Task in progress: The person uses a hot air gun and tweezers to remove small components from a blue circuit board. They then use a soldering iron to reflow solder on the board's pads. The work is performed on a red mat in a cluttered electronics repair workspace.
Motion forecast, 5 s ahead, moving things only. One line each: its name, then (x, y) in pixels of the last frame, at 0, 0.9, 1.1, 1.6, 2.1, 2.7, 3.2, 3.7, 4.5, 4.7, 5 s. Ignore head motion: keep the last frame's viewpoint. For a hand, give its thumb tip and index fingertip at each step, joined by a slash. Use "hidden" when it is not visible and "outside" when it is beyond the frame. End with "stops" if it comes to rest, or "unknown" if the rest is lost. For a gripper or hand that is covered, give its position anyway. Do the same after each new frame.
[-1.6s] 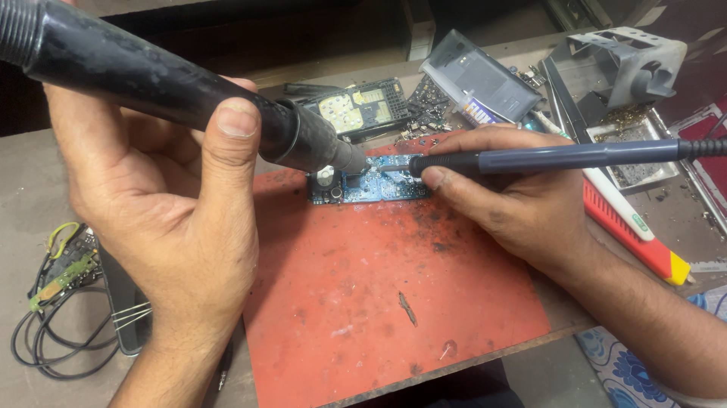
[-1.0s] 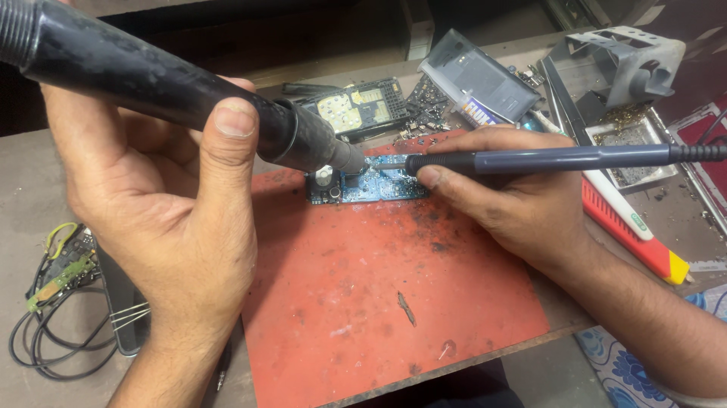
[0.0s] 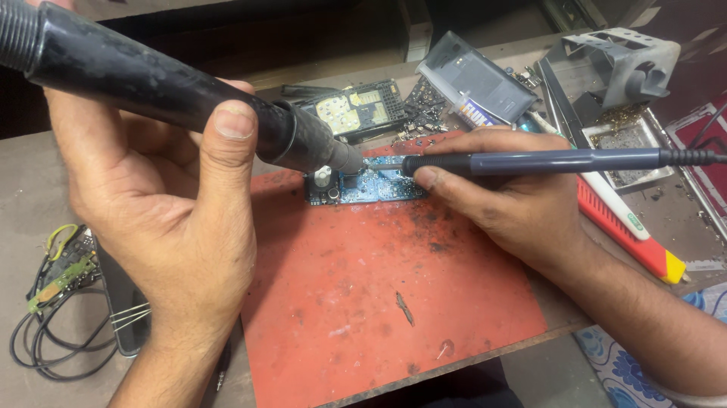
left hand: (239, 123)/(79, 45) (236, 133)/(88, 54) (234, 136)/(86, 60) (222, 141)/(81, 63) (225, 137)/(82, 58) (225, 138)/(80, 54) (224, 143)/(89, 64) (227, 137)/(84, 55) (224, 147)/(90, 69) stops

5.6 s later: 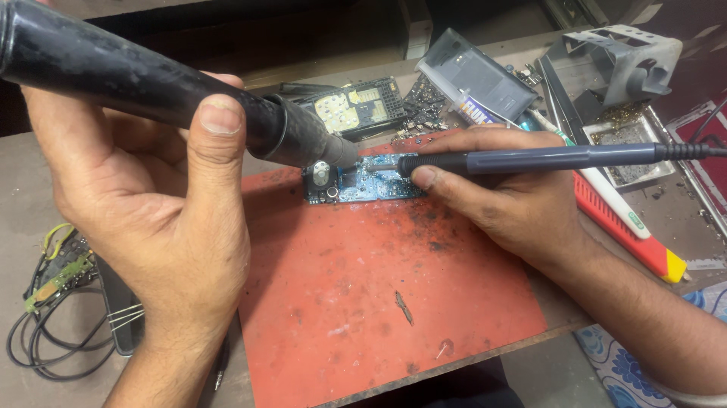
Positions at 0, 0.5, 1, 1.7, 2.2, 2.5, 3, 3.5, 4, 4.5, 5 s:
left hand: (223, 137)/(81, 55) (221, 146)/(78, 61) (221, 142)/(89, 61) (221, 137)/(83, 54) (230, 139)/(91, 59) (236, 139)/(88, 55) (226, 133)/(86, 48) (226, 134)/(82, 50) (225, 134)/(97, 56) (227, 127)/(80, 50) (228, 134)/(92, 50)

